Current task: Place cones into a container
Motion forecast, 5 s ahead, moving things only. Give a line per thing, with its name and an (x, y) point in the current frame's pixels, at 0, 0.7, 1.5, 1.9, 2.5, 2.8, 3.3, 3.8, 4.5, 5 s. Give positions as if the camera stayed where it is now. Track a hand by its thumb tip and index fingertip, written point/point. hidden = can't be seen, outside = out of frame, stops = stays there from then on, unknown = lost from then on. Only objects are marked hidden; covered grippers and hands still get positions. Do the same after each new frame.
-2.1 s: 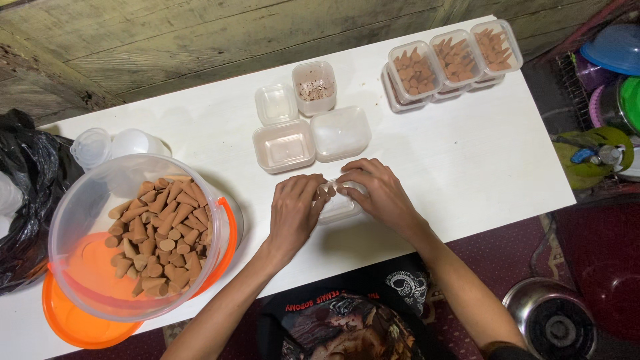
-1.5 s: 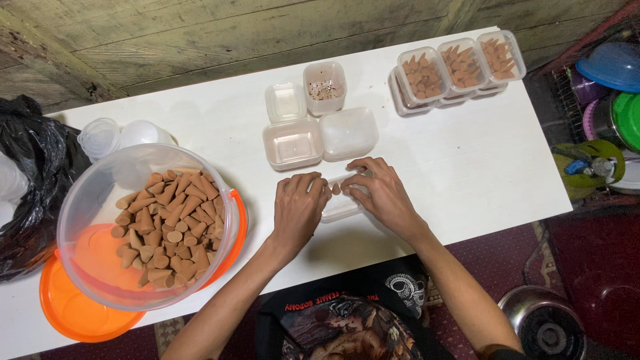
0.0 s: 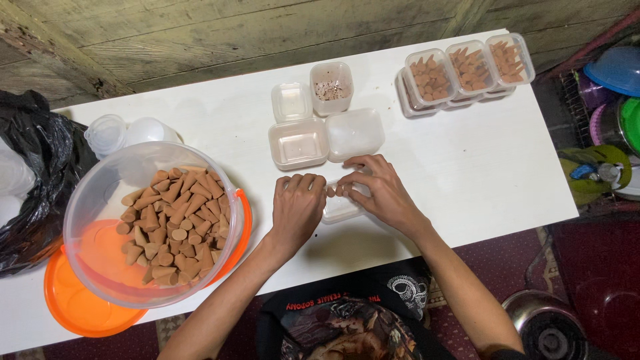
left hand: (319, 193)/(320, 188) (319, 193)/(317, 189) (319, 193)/(319, 187) (319, 223)/(320, 209) (106, 251)/(88, 253) (88, 238)/(71, 238) (91, 219)/(94, 220) (91, 215)/(101, 215) (151, 210)/(150, 203) (162, 217)/(159, 195)
right hand: (345, 193)/(340, 185) (334, 191)/(336, 190) (339, 191)/(339, 185) (366, 177)/(357, 175) (259, 177)/(255, 172) (190, 178)/(160, 176) (185, 180)/(175, 179) (187, 176)/(178, 177) (205, 177)/(178, 171) (214, 175)/(183, 176)

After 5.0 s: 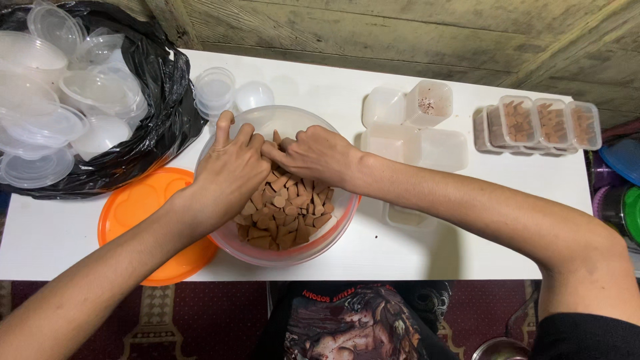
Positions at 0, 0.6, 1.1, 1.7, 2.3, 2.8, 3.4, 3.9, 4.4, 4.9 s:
brown incense cone: hidden hidden hidden (389, 211) (431, 221) (399, 203) (396, 203) stops
brown incense cone: hidden hidden (315, 157) (421, 174) (470, 200) (436, 210) (415, 207) (401, 206) stops
left hand: (251, 179)/(255, 157) (245, 167)/(254, 154) (262, 165)/(260, 166) (381, 213)/(382, 210) (425, 223)/(436, 216) (398, 205)/(407, 191) (387, 205)/(397, 193) (388, 213)/(400, 194) (409, 232)/(408, 188) (431, 315)/(431, 290)
right hand: (307, 153)/(276, 146) (308, 146)/(291, 140) (346, 151)/(328, 149) (436, 172)/(437, 171) (478, 199)/(479, 200) (437, 215)/(437, 206) (409, 212)/(408, 210) (403, 214)/(403, 206) (416, 207)/(416, 196) (445, 179)/(442, 167)

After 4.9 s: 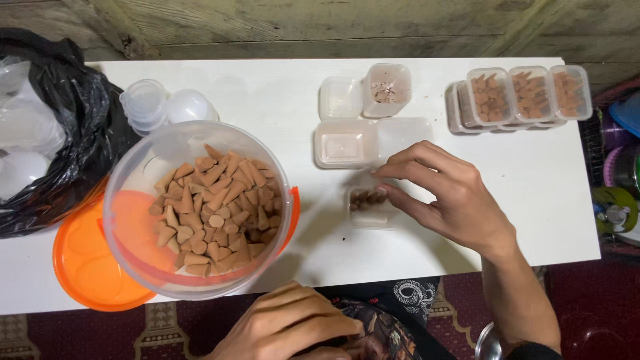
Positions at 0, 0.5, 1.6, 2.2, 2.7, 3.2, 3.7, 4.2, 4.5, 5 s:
brown incense cone: hidden hidden hidden hidden hidden hidden hidden (202, 181) (214, 177) (311, 168)
left hand: (353, 353)/(355, 324) (175, 260)/(161, 247) (143, 187)/(141, 172) (143, 178)/(161, 176) (177, 175)/(175, 181) (184, 185)/(185, 185) (180, 191)/(180, 190) (177, 193)/(181, 187) (185, 199)/(188, 191) (224, 219)/(216, 205)
right hand: (381, 189)/(376, 176) (260, 160)/(244, 160) (225, 158)/(214, 158) (238, 172)/(225, 164) (249, 165)/(234, 161) (224, 181)/(211, 176) (214, 188)/(216, 178) (214, 189)/(209, 178) (213, 181)/(208, 178) (326, 180)/(312, 156)

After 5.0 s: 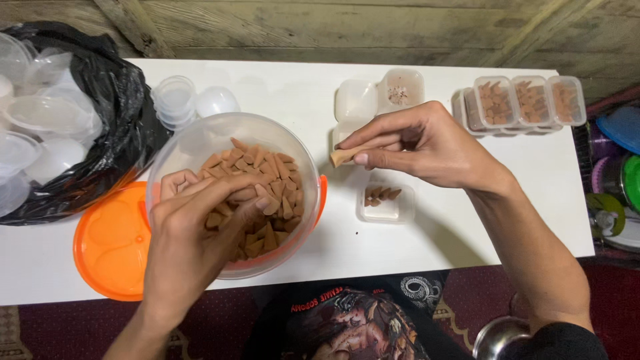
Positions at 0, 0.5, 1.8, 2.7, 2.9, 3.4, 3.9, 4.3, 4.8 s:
brown incense cone: (268, 203) (395, 219) hidden (386, 204) stops
brown incense cone: (344, 156) (420, 180) hidden (397, 205) stops
left hand: (265, 202)/(258, 189) (390, 231)/(390, 226) (388, 203)/(389, 206) (391, 211)/(393, 194) (383, 219)/(381, 188) (386, 226)/(372, 176) (387, 225)/(375, 177) (382, 217)/(379, 194) (383, 206)/(386, 194)
right hand: (358, 167)/(344, 146) (434, 185)/(435, 169) (402, 207)/(406, 211) (404, 208)/(402, 203) (404, 210)/(403, 203) (389, 207)/(389, 204) (386, 205)/(389, 202) (402, 210)/(403, 202) (401, 206)/(401, 202)

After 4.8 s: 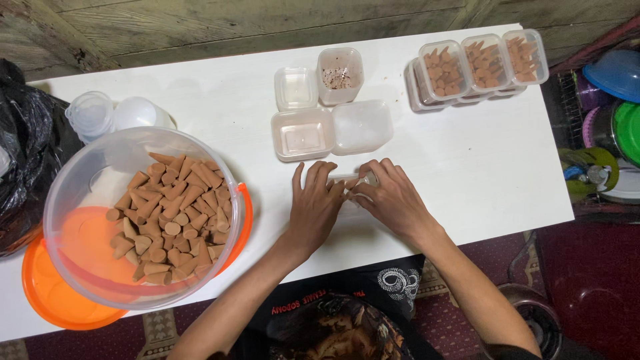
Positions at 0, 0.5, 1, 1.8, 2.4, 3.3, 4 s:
left hand: (342, 198)/(342, 185) (348, 209)/(336, 175) (343, 221)/(326, 173) (340, 222)/(327, 174) (340, 255)/(326, 195) (81, 257)/(56, 256) (79, 229)/(69, 215)
right hand: (357, 196)/(357, 192) (368, 184)/(368, 180) (357, 186)/(360, 180) (355, 187)/(355, 186) (361, 186)/(354, 181) (191, 181)/(179, 178) (148, 165)/(143, 173)

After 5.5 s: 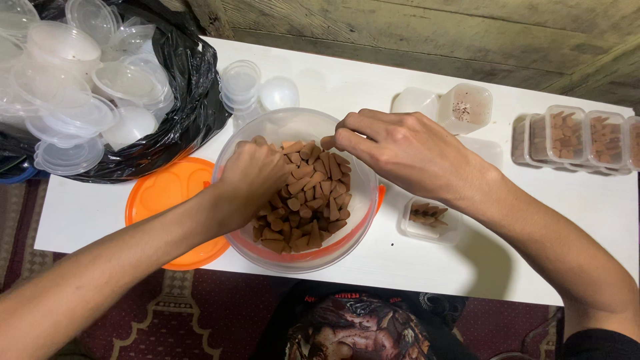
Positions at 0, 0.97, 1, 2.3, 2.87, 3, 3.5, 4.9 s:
brown incense cone: (329, 142) (348, 134) (351, 133) (418, 164) (467, 187) (488, 203) (509, 235) hidden
brown incense cone: hidden hidden hidden hidden hidden (420, 234) (476, 244) hidden
left hand: (250, 179)/(258, 184) (295, 156)/(291, 163) (304, 155)/(294, 164) (262, 176)/(266, 170) (391, 221)/(389, 213) (428, 244)/(428, 234) (466, 244)/(473, 242) (407, 229)/(409, 226)
right hand: (364, 142)/(335, 138) (382, 137)/(364, 136) (388, 133)/(371, 137) (441, 168)/(454, 171) (488, 196)/(517, 189) (513, 211)/(544, 205) (526, 244)/(530, 231) (428, 230)/(422, 228)

